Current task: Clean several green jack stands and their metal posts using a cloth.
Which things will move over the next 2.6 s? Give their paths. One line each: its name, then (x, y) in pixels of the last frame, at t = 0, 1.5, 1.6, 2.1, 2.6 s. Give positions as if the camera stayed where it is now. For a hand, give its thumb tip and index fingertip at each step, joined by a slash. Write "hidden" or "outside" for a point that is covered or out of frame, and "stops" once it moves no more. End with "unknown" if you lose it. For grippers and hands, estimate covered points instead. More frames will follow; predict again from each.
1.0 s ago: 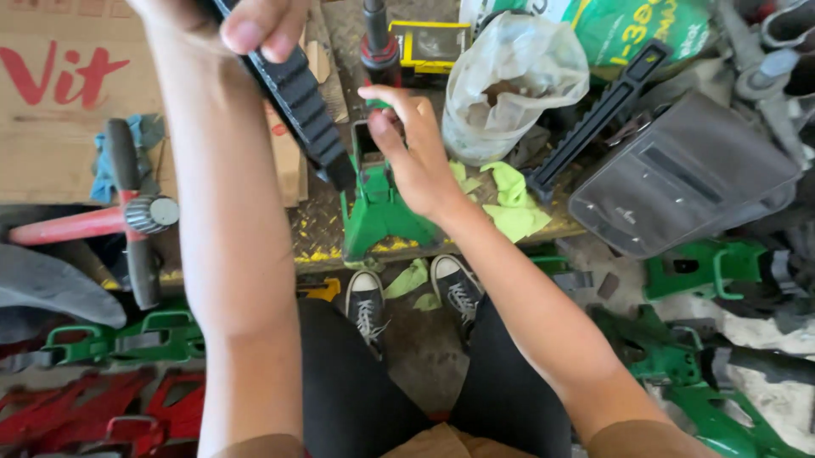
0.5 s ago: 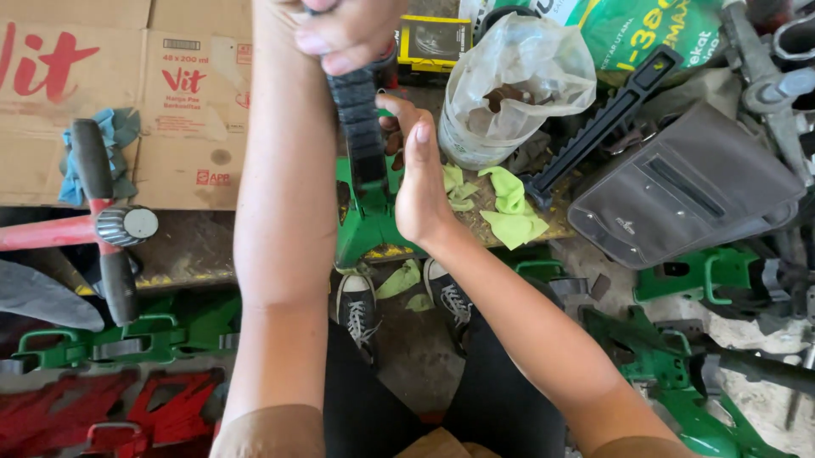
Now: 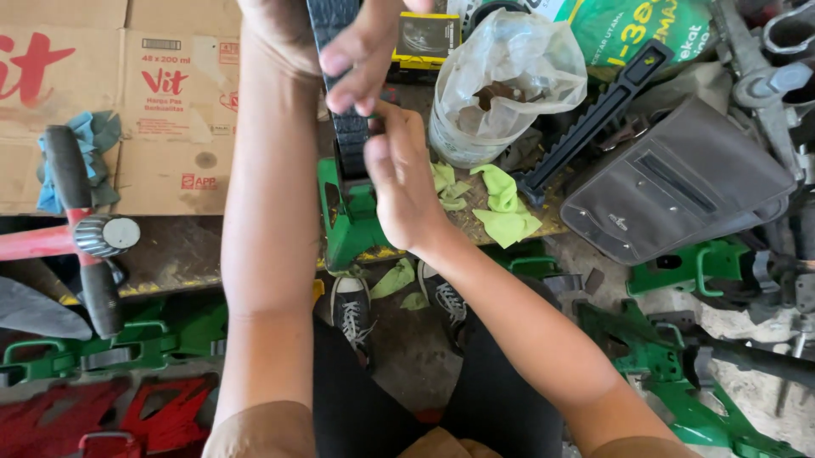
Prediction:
black toothed metal jack stand post: (341, 70) hidden (390, 88) (368, 108) (377, 116)
right hand: (380, 147)/(366, 103) (406, 120)/(398, 102) (409, 118)/(399, 101) (408, 110)/(394, 91) (405, 99)/(392, 96)

